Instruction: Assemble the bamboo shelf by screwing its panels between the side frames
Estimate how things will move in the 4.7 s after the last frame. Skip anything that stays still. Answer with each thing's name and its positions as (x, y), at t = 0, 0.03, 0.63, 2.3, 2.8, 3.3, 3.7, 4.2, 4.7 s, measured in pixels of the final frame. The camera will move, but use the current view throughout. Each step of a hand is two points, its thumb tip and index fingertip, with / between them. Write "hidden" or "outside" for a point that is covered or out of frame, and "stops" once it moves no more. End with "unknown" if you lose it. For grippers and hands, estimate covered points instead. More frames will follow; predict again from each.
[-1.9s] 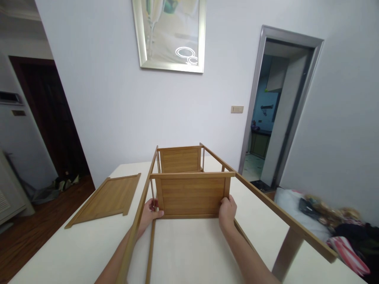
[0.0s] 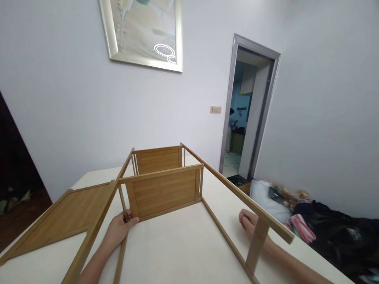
right hand: (242, 215)/(243, 219) (237, 211)/(237, 214) (200, 199)/(198, 193) (199, 200)/(198, 195) (198, 200)/(199, 196) (199, 200)/(200, 196) (198, 199)/(200, 197) stops

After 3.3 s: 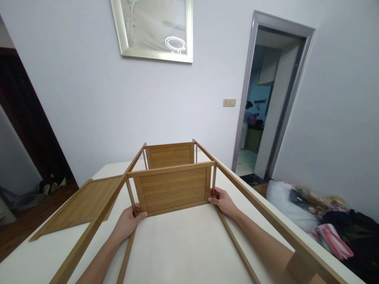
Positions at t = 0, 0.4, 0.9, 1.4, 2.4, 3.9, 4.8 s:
left hand: (147, 212)/(145, 211) (148, 212)/(145, 211) (147, 212)/(143, 211) (145, 211)/(142, 210) (144, 213)/(144, 210) (149, 218)/(152, 205) (149, 211)/(150, 204)

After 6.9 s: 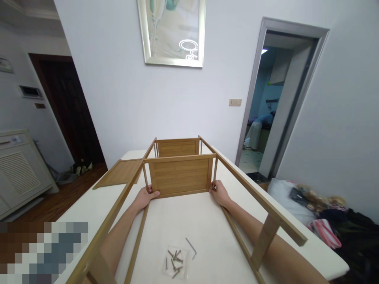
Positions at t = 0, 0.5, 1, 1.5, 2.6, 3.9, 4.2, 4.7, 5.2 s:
bamboo shelf panel: (181, 175) (179, 182) (180, 180) (181, 181) (179, 184) stops
metal screw: hidden hidden hidden (177, 257) (225, 178) (223, 161) stops
left hand: (161, 192)/(161, 186) (159, 199)/(158, 193) stops
right hand: (212, 189)/(212, 186) (213, 197)/(214, 191) (196, 210)/(200, 209) (182, 261)/(177, 252) (228, 179)/(228, 181) (229, 159)/(225, 162) (229, 160)/(225, 162) (227, 160)/(223, 161) (226, 160)/(222, 161)

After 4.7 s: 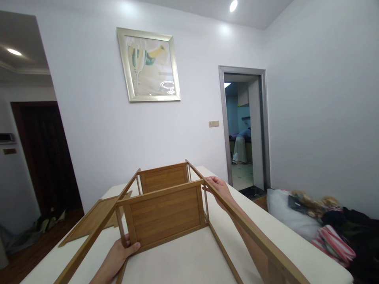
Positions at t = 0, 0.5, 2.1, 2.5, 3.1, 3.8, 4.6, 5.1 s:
bamboo shelf panel: (165, 215) (164, 216) (166, 216) (165, 214) (171, 206) stops
left hand: (141, 240)/(143, 234) (141, 240)/(144, 235) (141, 243)/(143, 233) (142, 244)/(142, 233) (149, 236)/(148, 226) (148, 236)/(147, 225) (142, 241)/(139, 231) (141, 232)/(133, 224)

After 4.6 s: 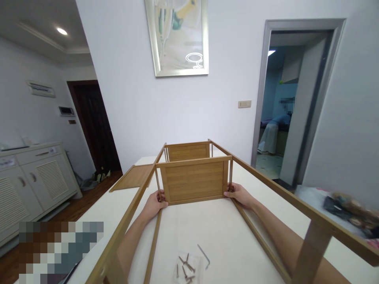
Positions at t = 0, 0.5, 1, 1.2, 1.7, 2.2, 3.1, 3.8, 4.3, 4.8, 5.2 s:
metal screw: hidden hidden hidden hidden hidden (189, 259) (191, 244) (189, 244) (171, 195) (156, 179) (149, 173)
left hand: (168, 203)/(166, 194) (168, 196)/(161, 188) (189, 235)/(187, 231) (185, 262)/(192, 255) (185, 270)/(190, 261) (185, 262)/(189, 256) (187, 246)/(190, 244) (190, 247)/(190, 238) (174, 190)/(172, 191) (157, 177)/(154, 177) (152, 173)/(149, 173)

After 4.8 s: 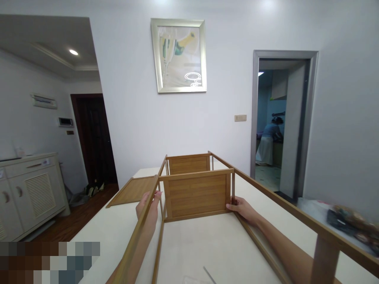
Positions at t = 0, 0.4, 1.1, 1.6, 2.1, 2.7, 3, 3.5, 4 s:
metal screw: (158, 193) (151, 187) (154, 179) stops
left hand: (160, 191)/(156, 191) (154, 186)/(151, 186) (155, 178)/(154, 178) stops

